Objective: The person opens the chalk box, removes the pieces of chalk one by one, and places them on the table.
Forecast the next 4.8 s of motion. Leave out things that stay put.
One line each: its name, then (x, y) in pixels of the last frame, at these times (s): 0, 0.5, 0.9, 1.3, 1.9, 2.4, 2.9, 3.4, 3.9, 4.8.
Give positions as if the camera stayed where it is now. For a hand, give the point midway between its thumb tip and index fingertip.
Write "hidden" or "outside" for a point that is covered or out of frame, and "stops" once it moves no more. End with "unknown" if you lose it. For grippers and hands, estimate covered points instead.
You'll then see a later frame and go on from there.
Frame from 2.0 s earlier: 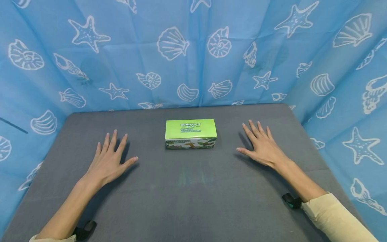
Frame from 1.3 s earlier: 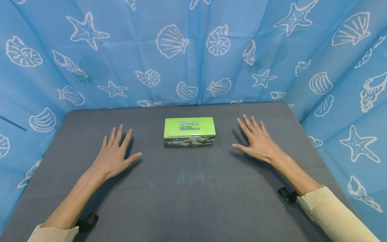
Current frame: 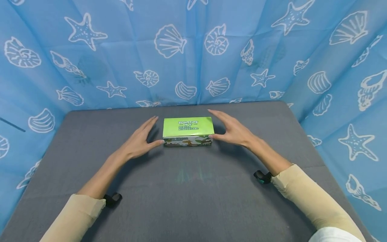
right hand: (212, 123) (207, 125) (207, 127) (206, 127) (206, 127) (207, 125) (209, 121) (218, 121) (219, 115) (212, 119)

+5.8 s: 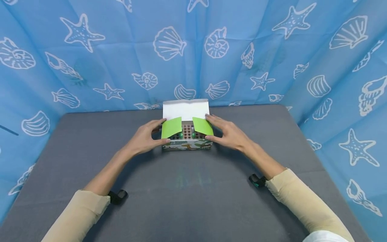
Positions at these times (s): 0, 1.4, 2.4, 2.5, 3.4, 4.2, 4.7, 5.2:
left hand: (172, 129) (159, 121) (155, 126) (156, 128) (164, 133) (168, 131) (173, 129) (174, 129)
right hand: (209, 127) (218, 119) (224, 122) (224, 124) (220, 129) (219, 127) (213, 124) (208, 125)

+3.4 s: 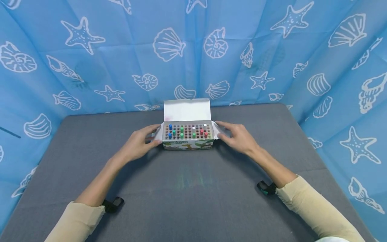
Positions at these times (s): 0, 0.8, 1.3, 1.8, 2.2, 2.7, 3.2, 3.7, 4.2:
white chalk stick: (205, 126) (205, 126) (205, 126) (205, 126) (205, 126) (205, 125) (205, 122) (204, 121) (199, 131)
left hand: (165, 133) (168, 131) (174, 130) stops
right hand: (221, 128) (220, 127) (214, 124) (208, 125) (207, 126) (207, 124) (207, 120) (207, 115) (201, 123)

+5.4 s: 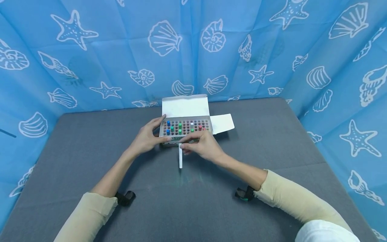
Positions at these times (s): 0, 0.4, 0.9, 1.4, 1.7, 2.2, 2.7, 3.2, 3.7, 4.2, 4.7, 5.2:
white chalk stick: (181, 156) (179, 164) (180, 170) stops
right hand: (184, 145) (181, 153) (182, 160) (183, 160) (183, 160) (185, 154) (189, 143) (197, 132) (206, 125) (208, 126) (207, 130) (207, 129)

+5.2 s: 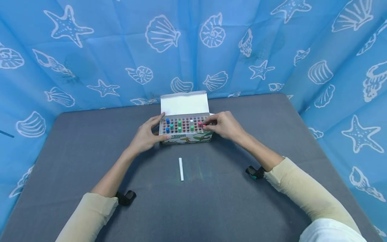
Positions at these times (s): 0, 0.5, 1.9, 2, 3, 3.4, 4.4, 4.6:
red chalk stick: (204, 126) (204, 124) (201, 125) (200, 128) (191, 153) (188, 160) (184, 169) (184, 169)
right hand: (207, 127) (206, 124) (204, 117) (204, 119) (194, 143) (190, 150) (189, 157) (189, 156)

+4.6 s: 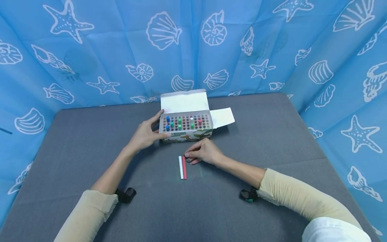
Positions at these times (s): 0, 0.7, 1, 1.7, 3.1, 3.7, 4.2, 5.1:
right hand: (189, 155) (194, 144) (198, 137) (206, 124) (203, 123) (203, 123) (202, 121) (202, 111)

